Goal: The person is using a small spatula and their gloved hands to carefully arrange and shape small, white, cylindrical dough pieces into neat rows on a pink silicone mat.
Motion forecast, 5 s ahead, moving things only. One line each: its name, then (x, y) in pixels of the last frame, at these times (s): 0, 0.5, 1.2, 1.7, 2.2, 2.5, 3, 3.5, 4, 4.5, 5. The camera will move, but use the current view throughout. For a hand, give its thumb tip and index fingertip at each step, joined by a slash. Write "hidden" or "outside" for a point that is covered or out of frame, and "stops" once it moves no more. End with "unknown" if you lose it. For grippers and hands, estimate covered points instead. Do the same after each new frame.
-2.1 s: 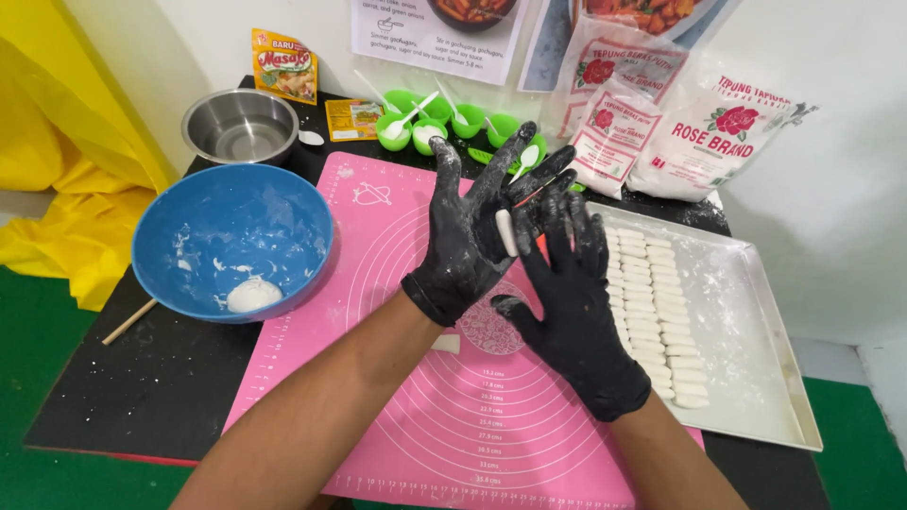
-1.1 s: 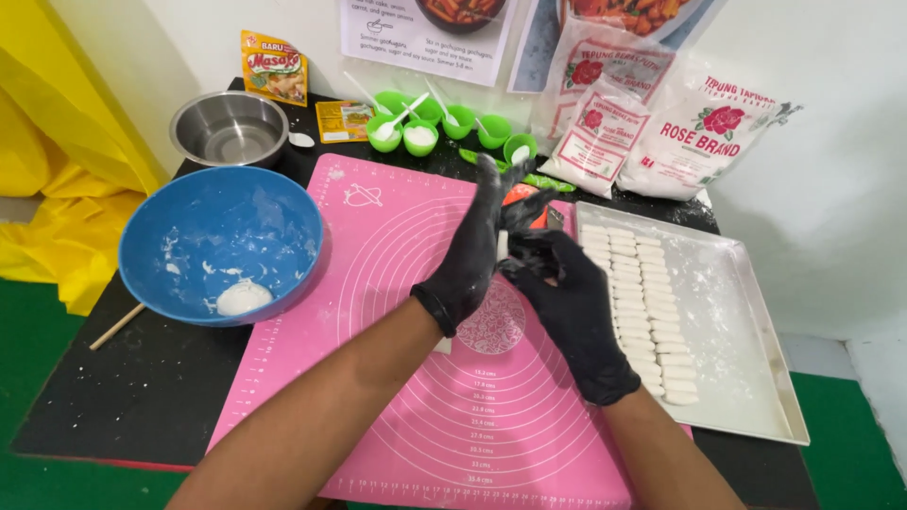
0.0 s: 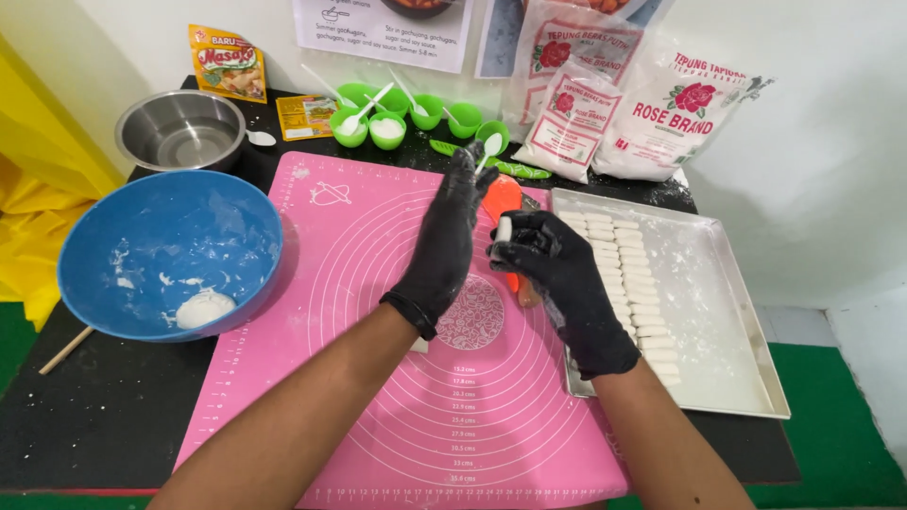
white cylindrical dough piece: (503, 232) (657, 174) (651, 230) (643, 232) (649, 233) stops
metal spatula with wooden handle: (526, 276) (526, 276) (526, 276) (526, 276) (526, 276) (526, 276) (526, 276) (526, 276) (526, 276) (536, 235) (553, 254)
left hand: (469, 157)/(470, 138) (461, 143)/(459, 125) (461, 162)/(466, 131) (457, 162)/(464, 132) (458, 158)/(467, 129) (457, 160)/(464, 130) (455, 153)/(463, 134) (430, 138)/(443, 110) (482, 179)/(475, 172) (481, 231)/(481, 190) (487, 250)/(488, 214)
right hand: (499, 247)/(506, 217) (653, 184)/(661, 165) (653, 242)/(646, 219) (663, 244)/(647, 216) (672, 245)/(646, 218) (676, 241)/(652, 214) (658, 237)/(653, 215) (554, 254)/(562, 223) (503, 270)/(525, 236) (519, 296)/(523, 244) (552, 275)/(564, 228)

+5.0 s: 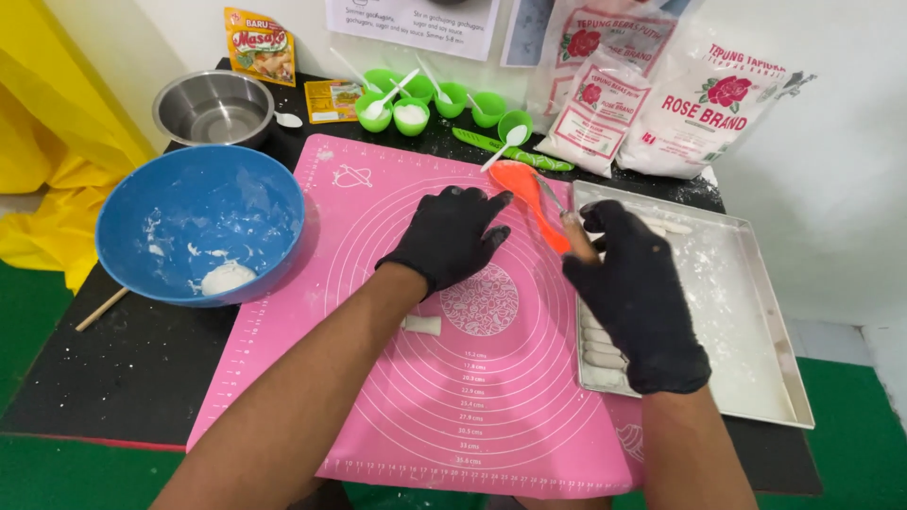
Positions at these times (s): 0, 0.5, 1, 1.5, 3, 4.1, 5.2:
metal spatula with wooden handle: (567, 220) (560, 237) (414, 183) (395, 167) (339, 183) (332, 203) (337, 213)
left hand: (503, 234)/(507, 198) (471, 222)/(490, 197) (428, 239)/(453, 229) (430, 229)/(444, 217) (415, 215)/(436, 199) (414, 210)/(434, 185) (416, 214)/(427, 178)
right hand: (568, 259)/(582, 213) (593, 187)/(601, 188) (555, 180)/(558, 170) (482, 205)/(500, 182) (451, 242)/(464, 211) (442, 266)/(442, 230) (447, 275)/(447, 243)

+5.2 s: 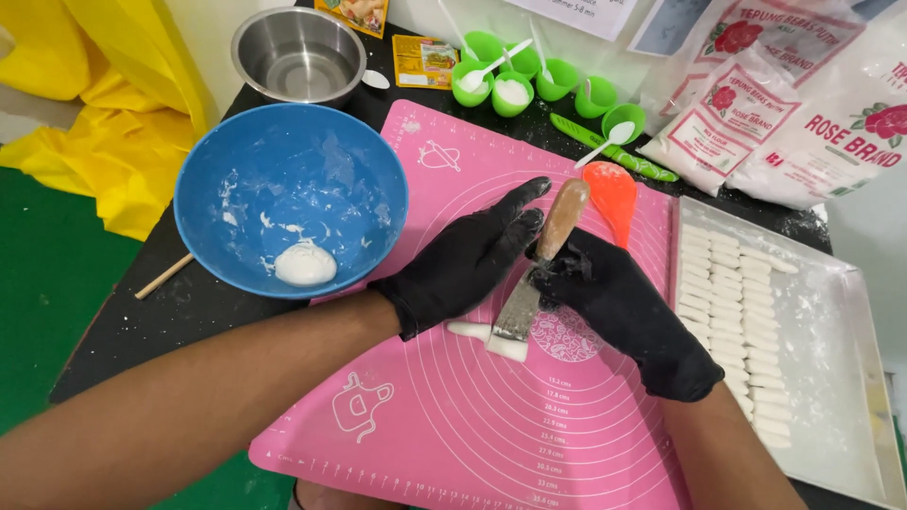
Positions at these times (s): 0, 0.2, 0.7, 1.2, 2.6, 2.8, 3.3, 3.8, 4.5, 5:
white cylindrical dough piece: (506, 347) (506, 347) (508, 340) (519, 356) (520, 337) (557, 227) (551, 209) stops
metal spatula with wooden handle: (540, 261) (551, 253) (544, 261) (554, 276) (579, 261) (652, 215) (623, 231) (583, 252) (582, 245) (645, 224)
left hand: (539, 228)/(547, 182) (541, 227)/(547, 182) (541, 228)/(547, 183) (529, 226)/(544, 184) (536, 223)/(563, 191) (512, 202)/(530, 189) (505, 199)/(526, 196) (504, 201)/(525, 193) (508, 202)/(527, 194) (513, 197)/(537, 201)
right hand: (534, 287)/(536, 250) (542, 279)/(548, 241) (531, 289)/(539, 250) (553, 305)/(546, 260) (579, 288)/(576, 246) (641, 220)/(654, 200) (597, 233)/(632, 212) (570, 256)/(597, 234) (583, 248)/(600, 236) (614, 225)/(662, 207)

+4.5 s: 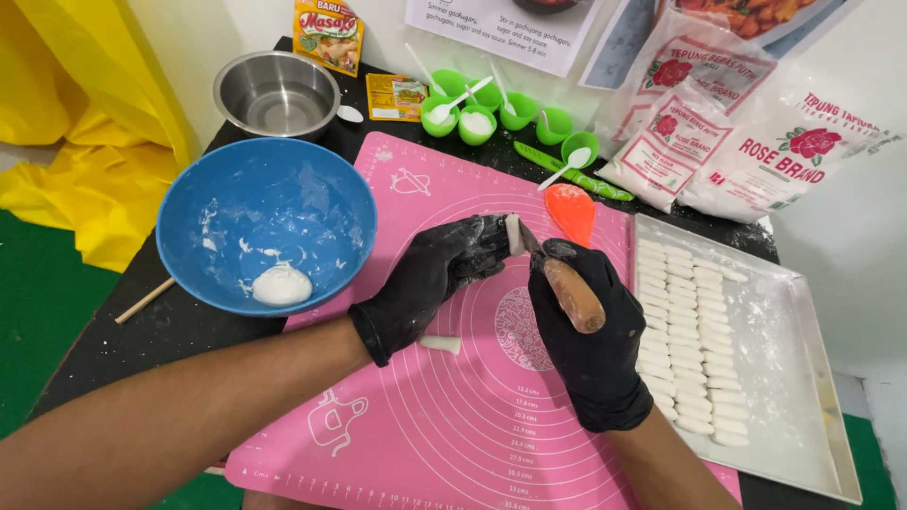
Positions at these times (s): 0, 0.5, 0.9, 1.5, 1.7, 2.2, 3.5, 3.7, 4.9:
white cylindrical dough piece: (514, 235) (517, 238) (511, 236) (503, 239) (503, 239) (503, 234) (509, 254) (509, 253) (532, 262)
metal spatula with wooden handle: (547, 265) (603, 245) (598, 251) (649, 225) (632, 224) (635, 233) (612, 273) (608, 276) hidden
left hand: (478, 227)/(496, 220) (482, 223)/(506, 226) (486, 227)/(502, 222) (499, 236)/(504, 222) (496, 229)/(501, 216) (479, 227)/(500, 220) (491, 241)/(494, 224) (494, 242)/(498, 226) (515, 253)/(528, 239)
right hand: (548, 268)/(562, 256) (575, 246)/(616, 228) (565, 254)/(599, 241) (623, 230)/(642, 222) (610, 233)/(634, 221) (623, 243)/(630, 226) (615, 302)/(614, 281) (605, 297)/(605, 287) (532, 293)/(548, 228)

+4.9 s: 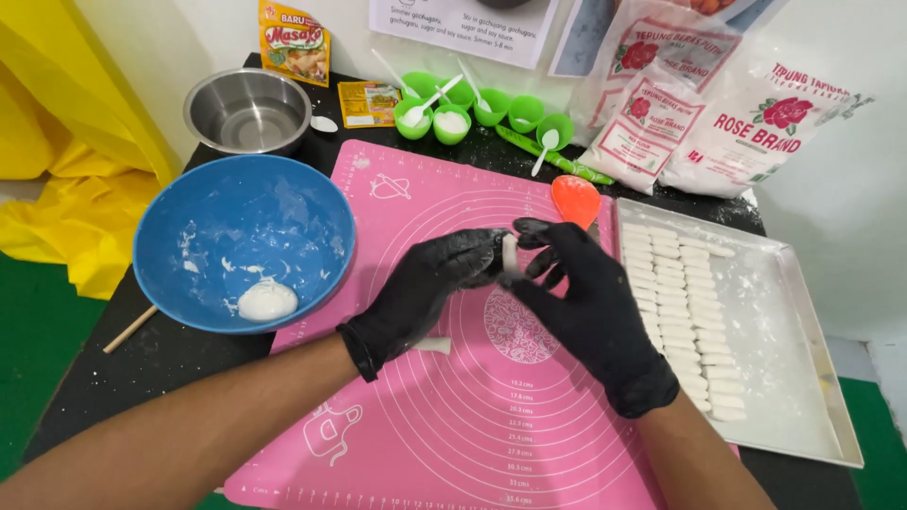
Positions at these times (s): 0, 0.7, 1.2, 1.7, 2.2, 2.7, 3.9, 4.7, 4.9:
white cylindrical dough piece: (509, 254) (525, 233) (482, 243) (473, 232) (457, 240) (439, 248) (499, 231) (467, 227) (471, 249)
left hand: (491, 246)/(504, 232) (487, 245)/(507, 229) (453, 206)/(502, 219) (447, 197)/(501, 226) (414, 195)/(506, 213) (401, 195)/(496, 212) (465, 158)/(552, 175) (432, 154)/(535, 168) (437, 161)/(532, 177)
right hand: (512, 285)/(521, 219) (522, 251)/(537, 214) (478, 289)/(490, 242) (466, 313)/(476, 235) (425, 351)/(440, 258) (438, 343)/(442, 249) (478, 310)/(497, 219) (454, 332)/(468, 234) (505, 276)/(527, 206)

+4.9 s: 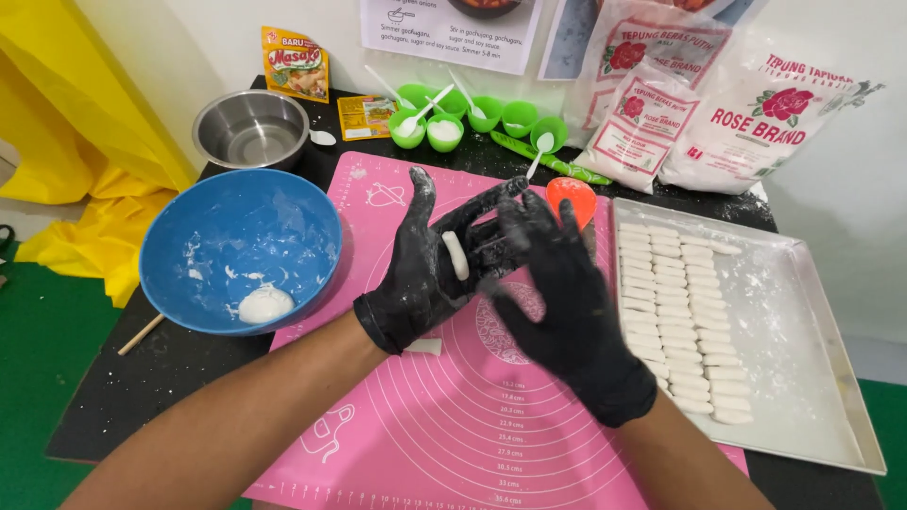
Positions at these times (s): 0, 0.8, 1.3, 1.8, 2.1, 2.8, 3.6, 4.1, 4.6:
white cylindrical dough piece: (456, 255) (474, 285) (475, 284) (473, 276) (480, 269) (461, 246) (468, 268) (472, 283) (476, 281)
left hand: (420, 171)/(513, 182) (448, 196)/(537, 216) (446, 195)/(531, 212) (438, 191)/(525, 200) (437, 188)/(520, 195) (405, 182)/(479, 172) (410, 178)/(496, 172) (439, 196)/(524, 201) (439, 195)/(521, 200)
right hand: (485, 281)/(502, 211) (482, 313)/(477, 256) (483, 304)/(474, 254) (479, 301)/(478, 250) (491, 291)/(483, 246) (445, 321)/(466, 235) (437, 378)/(443, 264) (479, 308)/(478, 255) (493, 305)/(479, 253)

